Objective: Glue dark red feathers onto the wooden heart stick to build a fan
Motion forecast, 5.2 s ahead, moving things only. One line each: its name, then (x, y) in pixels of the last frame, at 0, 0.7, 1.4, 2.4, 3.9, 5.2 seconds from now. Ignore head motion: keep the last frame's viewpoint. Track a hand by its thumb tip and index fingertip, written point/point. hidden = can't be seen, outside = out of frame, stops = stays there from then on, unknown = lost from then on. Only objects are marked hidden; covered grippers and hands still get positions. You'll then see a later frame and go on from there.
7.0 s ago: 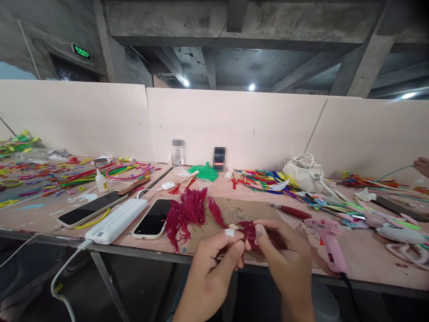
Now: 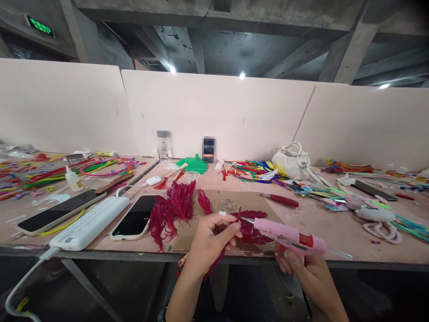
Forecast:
wooden heart stick with dark red feather fan: (235, 229) (234, 229) (235, 229) (235, 229) (233, 228) (220, 218)
pink hot glue gun: (292, 238) (289, 237) (290, 236) (293, 234) (307, 219) (323, 221)
left hand: (243, 224)/(239, 225) (244, 225)/(240, 226) (243, 227)/(239, 227) (245, 229)/(241, 230) (242, 226)/(244, 232) (211, 227)/(211, 230)
right hand: (283, 246)/(286, 266) (279, 245)/(281, 262) (281, 244)/(285, 264) (281, 243)/(287, 265) (300, 222)/(306, 231) unknown

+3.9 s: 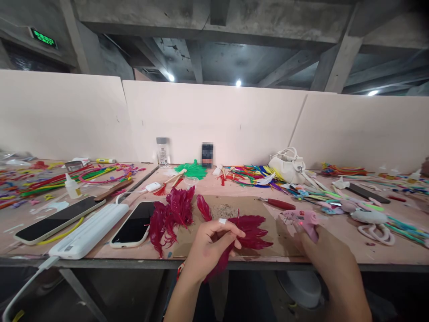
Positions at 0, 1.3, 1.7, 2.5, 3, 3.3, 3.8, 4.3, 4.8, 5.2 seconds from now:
wooden heart stick with dark red feather fan: (232, 233) (219, 224) (226, 219) (229, 224) (229, 224) (227, 223) (227, 225) stops
pink hot glue gun: (304, 223) (313, 224) stops
dark red feather: hidden hidden (318, 216) (283, 214) (280, 214) (273, 214) (267, 215) (265, 218) (270, 220) (271, 220)
left hand: (240, 230)/(242, 236) (211, 233)/(211, 235) (229, 229)/(222, 237) (231, 233)/(215, 250) (231, 232)/(225, 250) (227, 223)/(232, 243) (229, 222)/(227, 249) (228, 223)/(226, 250) (228, 222)/(230, 248) (228, 222)/(232, 246)

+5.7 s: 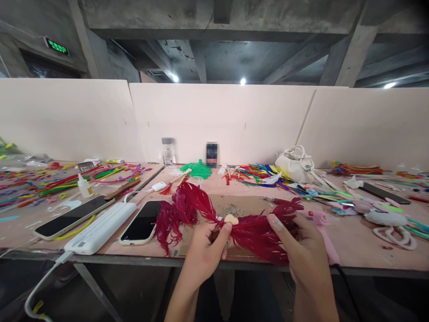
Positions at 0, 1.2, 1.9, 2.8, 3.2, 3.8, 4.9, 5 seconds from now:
wooden heart stick with dark red feather fan: (231, 224) (226, 216) stops
left hand: (235, 221)/(224, 248) (228, 216)/(231, 238) (227, 214)/(228, 239) (225, 212)/(230, 235) (224, 213)/(228, 238) (224, 213)/(230, 233) (229, 215)/(234, 232) (231, 216)/(235, 229)
right hand: (269, 216)/(267, 214) (238, 217)/(237, 210) (233, 213)/(232, 217) (232, 210)/(231, 213) (233, 214)/(229, 215) (232, 212)/(231, 218) (234, 213)/(230, 215) (236, 213)/(229, 217)

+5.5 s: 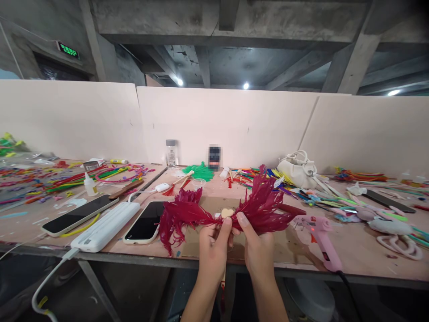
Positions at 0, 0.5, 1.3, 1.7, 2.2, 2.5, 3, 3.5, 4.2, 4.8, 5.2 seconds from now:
wooden heart stick with dark red feather fan: (227, 216) (225, 216) (227, 216) (225, 214) (197, 208) (192, 204) (195, 202) (195, 204) (203, 204) (208, 205) (230, 221)
dark red feather: hidden hidden hidden hidden (251, 225) (251, 225) (260, 222) (258, 222) (247, 211) (265, 209) (287, 212)
left hand: (231, 218)/(236, 231) (229, 216)/(235, 229) (233, 216)/(236, 232) (228, 214)/(235, 230) (206, 208)/(206, 219) (204, 208)/(203, 211) (207, 208)/(203, 216) (210, 208)/(203, 219) (222, 215)/(211, 219) (221, 213)/(217, 219) (234, 227)/(226, 246)
right hand: (239, 212)/(237, 223) (239, 214)/(239, 218) (253, 209)/(255, 204) (264, 209)/(262, 210) (281, 215)/(278, 207) (256, 229)/(250, 218) (241, 228)/(234, 234) (242, 230)/(235, 237) (240, 218)/(238, 219) (255, 211)/(255, 210) (273, 215)/(280, 214)

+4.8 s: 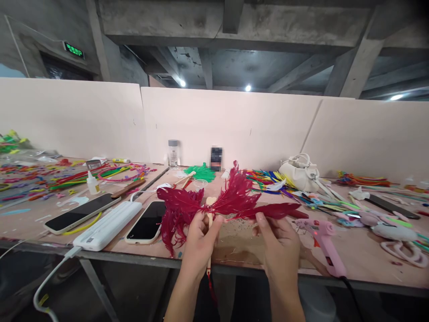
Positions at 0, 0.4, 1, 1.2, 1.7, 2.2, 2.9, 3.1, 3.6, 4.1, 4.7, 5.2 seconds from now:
wooden heart stick with dark red feather fan: (211, 206) (234, 223) (233, 225) (232, 227) (230, 228) (232, 231) (229, 226) (226, 223) (226, 222) (230, 226) (237, 239) (233, 235)
dark red feather: (269, 211) (292, 215) (280, 216) (275, 217) (271, 214) (273, 220) (267, 213) (264, 206) (262, 206) (269, 212) (281, 228) (274, 227)
left hand: (224, 214)/(220, 220) (238, 228)/(229, 248) (237, 229)/(229, 248) (237, 226)/(230, 246) (235, 224)/(225, 250) (237, 228)/(228, 249) (235, 222)/(226, 250) (232, 218)/(222, 247) (232, 217)/(223, 245) (235, 222)/(225, 248) (242, 239)/(235, 254) (234, 231)/(224, 257)
right hand: (258, 213)/(258, 212) (277, 217)/(284, 217) (267, 219)/(269, 223) (265, 221)/(267, 224) (266, 217)/(283, 204) (262, 221)/(265, 220) (264, 215)/(269, 213) (268, 216)/(269, 212) (278, 214)/(280, 209) (288, 218)/(288, 205) (284, 224)/(286, 217) (278, 222)/(276, 217)

